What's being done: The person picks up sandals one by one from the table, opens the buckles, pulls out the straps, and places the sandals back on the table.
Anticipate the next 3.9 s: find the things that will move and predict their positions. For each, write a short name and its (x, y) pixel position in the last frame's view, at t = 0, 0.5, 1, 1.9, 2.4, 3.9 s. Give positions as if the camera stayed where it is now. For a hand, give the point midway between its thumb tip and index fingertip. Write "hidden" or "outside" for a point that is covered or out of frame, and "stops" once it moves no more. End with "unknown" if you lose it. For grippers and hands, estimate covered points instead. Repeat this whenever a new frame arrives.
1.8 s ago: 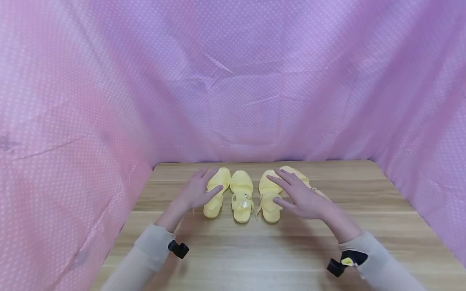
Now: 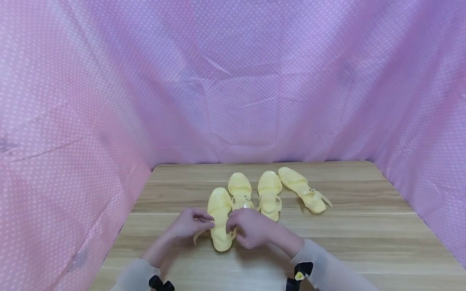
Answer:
right hand: (230, 235) (214, 225) (213, 229) (218, 230) (215, 230) (215, 227)

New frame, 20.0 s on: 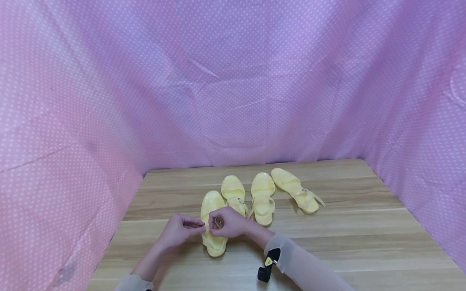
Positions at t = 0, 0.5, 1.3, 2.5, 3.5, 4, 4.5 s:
yellow sandal: (213, 224) (214, 223) (214, 223) (202, 202) stops
yellow sandal: (234, 200) (234, 200) (234, 200) (234, 200) (233, 227) stops
left hand: (202, 230) (202, 230) (207, 197) (227, 187) (237, 225) (239, 230) (238, 233)
right hand: (209, 234) (207, 234) (206, 248) (222, 203) (238, 232) (242, 236) (241, 234)

